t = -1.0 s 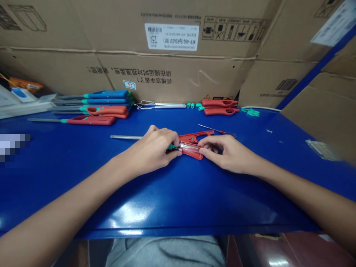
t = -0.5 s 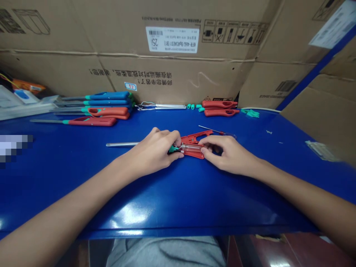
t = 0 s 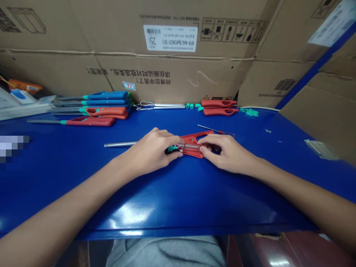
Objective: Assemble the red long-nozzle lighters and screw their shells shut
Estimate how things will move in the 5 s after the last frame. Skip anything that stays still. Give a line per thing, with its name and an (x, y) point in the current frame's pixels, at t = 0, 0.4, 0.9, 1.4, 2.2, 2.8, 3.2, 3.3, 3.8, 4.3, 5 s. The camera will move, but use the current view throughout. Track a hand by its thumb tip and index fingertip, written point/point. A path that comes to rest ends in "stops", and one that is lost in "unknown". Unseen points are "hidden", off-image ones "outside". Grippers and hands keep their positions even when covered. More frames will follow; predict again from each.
red lighter body with long metal nozzle: (172, 148) (172, 148) (172, 149) (171, 149) (173, 154) (172, 156) (172, 155) (171, 155) (171, 155) stops
clear lighter gas tank: (191, 148) (191, 148) (192, 148) (191, 148) (193, 149) (192, 153) stops
left hand: (180, 153)/(182, 148) (180, 154)/(178, 148) (180, 154)/(177, 149) (181, 154)/(177, 148) (184, 156)/(182, 155) (183, 159)/(185, 156) (182, 160)/(186, 156) (182, 160)/(186, 156) (183, 162)/(185, 154) (170, 140)/(171, 141) (168, 139)/(170, 140)
right hand: (201, 149)/(196, 148) (202, 148)/(196, 149) (201, 148)/(196, 148) (201, 149)/(195, 148) (201, 150)/(196, 150) (201, 153)/(196, 155) (200, 153)/(195, 153) (200, 153)/(196, 154) (216, 133)/(210, 132) (218, 134)/(213, 132) (215, 131)/(213, 133)

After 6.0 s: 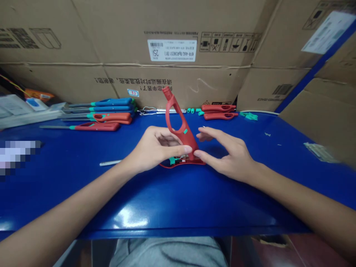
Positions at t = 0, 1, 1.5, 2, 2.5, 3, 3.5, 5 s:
red lighter shell cover: (181, 128) (192, 135) (186, 146) (185, 148) (185, 148) (185, 149) (187, 138) (184, 158)
left hand: (192, 151)/(188, 147) (148, 157)/(152, 153) (150, 160)/(152, 160) (150, 159)/(153, 160) (151, 159)/(154, 161) (153, 159)/(154, 160) (153, 159)/(156, 159) (153, 158)/(157, 140)
right hand: (199, 153)/(197, 132) (201, 151)/(199, 139) (197, 158)/(192, 147) (196, 160)/(191, 148) (195, 159)/(190, 148) (194, 160)/(190, 148) (198, 152)/(192, 142) (198, 166)/(189, 156)

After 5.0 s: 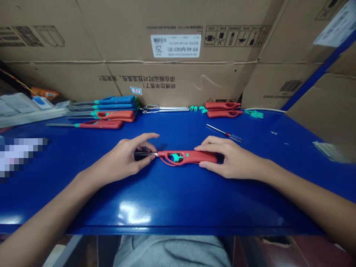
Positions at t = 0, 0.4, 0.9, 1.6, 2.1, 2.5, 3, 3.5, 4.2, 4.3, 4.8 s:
red lighter body with long metal nozzle: (174, 159) (173, 159) (173, 158) (172, 159) (173, 159) (173, 161) (177, 162) (190, 152) stops
red lighter shell cover: (187, 156) (184, 157) (183, 156) (182, 156) (183, 158) (183, 161) (186, 161) (200, 156) stops
left hand: (156, 156)/(161, 138) (156, 157)/(162, 138) (155, 157)/(162, 139) (157, 157)/(160, 153) (159, 157)/(160, 159) (157, 157)/(160, 160) (173, 156)/(174, 159) (178, 144)/(186, 151) (183, 143)/(189, 153) (183, 144)/(190, 153) (182, 147)/(190, 155)
right hand: (202, 164)/(193, 154) (197, 165)/(189, 153) (196, 163)/(187, 151) (197, 165)/(189, 153) (197, 166)/(190, 155) (195, 164)/(191, 161) (198, 162)/(191, 159) (198, 150)/(193, 151) (198, 167)/(192, 154) (198, 168)/(193, 155) (198, 171)/(192, 159)

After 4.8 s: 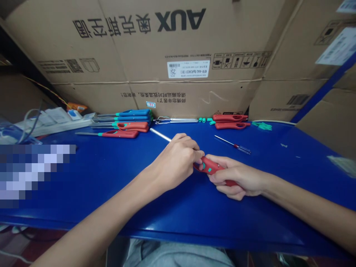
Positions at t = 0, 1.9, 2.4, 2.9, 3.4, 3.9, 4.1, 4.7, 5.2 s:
red lighter shell cover: (210, 168) hidden hidden (214, 177) (208, 168) (208, 168) (207, 170) (205, 169) (217, 150)
left hand: (194, 157)/(201, 165) (227, 178)/(218, 182) (227, 178)/(216, 185) (203, 167)/(199, 177) (196, 163)/(197, 169) (184, 169)/(194, 163) (181, 170)/(190, 165) (182, 168)/(186, 163) (178, 165)/(182, 161)

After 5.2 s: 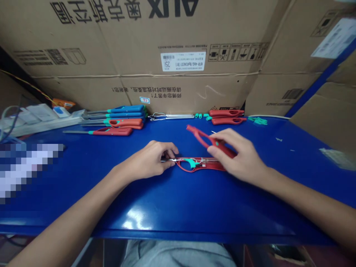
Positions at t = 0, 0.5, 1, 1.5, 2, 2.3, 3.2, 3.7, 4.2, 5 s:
red lighter body with long metal nozzle: (190, 163) (182, 164) (184, 170) (185, 172) (185, 172) (184, 171) (183, 171) (182, 169) (183, 169) (186, 171)
red lighter shell cover: (214, 145) (219, 151) stops
clear lighter gas tank: (209, 160) (204, 162) (203, 168) (207, 165) (207, 165) (207, 166) (209, 161) (210, 158) (213, 157) (216, 157)
left hand: (174, 162)/(178, 158) (193, 172)/(192, 163) (196, 176)/(194, 172) (193, 166)/(195, 169) (189, 167)/(191, 171) (189, 168)/(190, 173) (194, 166)/(194, 167) (196, 160)/(197, 162) (201, 161)/(206, 167) (203, 169)/(215, 161)
right hand: (208, 150)/(208, 143) (208, 156)/(204, 151) (204, 169)/(200, 172) (205, 168)/(202, 169) (204, 170)/(202, 169) (204, 171)/(204, 171) (207, 166)/(203, 162) (207, 163)/(203, 160) (205, 162)/(207, 158) (210, 162)/(210, 160)

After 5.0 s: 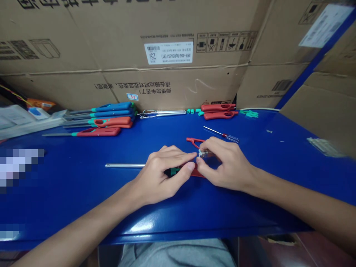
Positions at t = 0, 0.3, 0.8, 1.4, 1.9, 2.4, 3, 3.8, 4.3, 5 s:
clear lighter gas tank: (205, 154) (205, 154) (205, 154) (262, 109) (299, 143) (296, 144) stops
clear lighter gas tank: (321, 147) (321, 147) (321, 147) hidden hidden (321, 143) (244, 130) (188, 160) (193, 158) (198, 160)
left hand: (192, 167)/(205, 158) (193, 166)/(205, 158) (192, 167)/(203, 159) (180, 153)/(177, 156) (176, 153)/(170, 149) (183, 158)/(177, 162) (178, 157)/(182, 150) (183, 148)/(183, 153) (184, 152)/(185, 157) (184, 162)/(187, 170)
right hand: (201, 158)/(201, 157) (201, 158)/(201, 157) (202, 158)/(201, 157) (244, 114)/(248, 116) (292, 133)/(297, 136) (312, 143)/(322, 147) (238, 136)/(236, 135) (190, 157)/(188, 158) (191, 157)/(190, 154) (188, 166)/(193, 163)

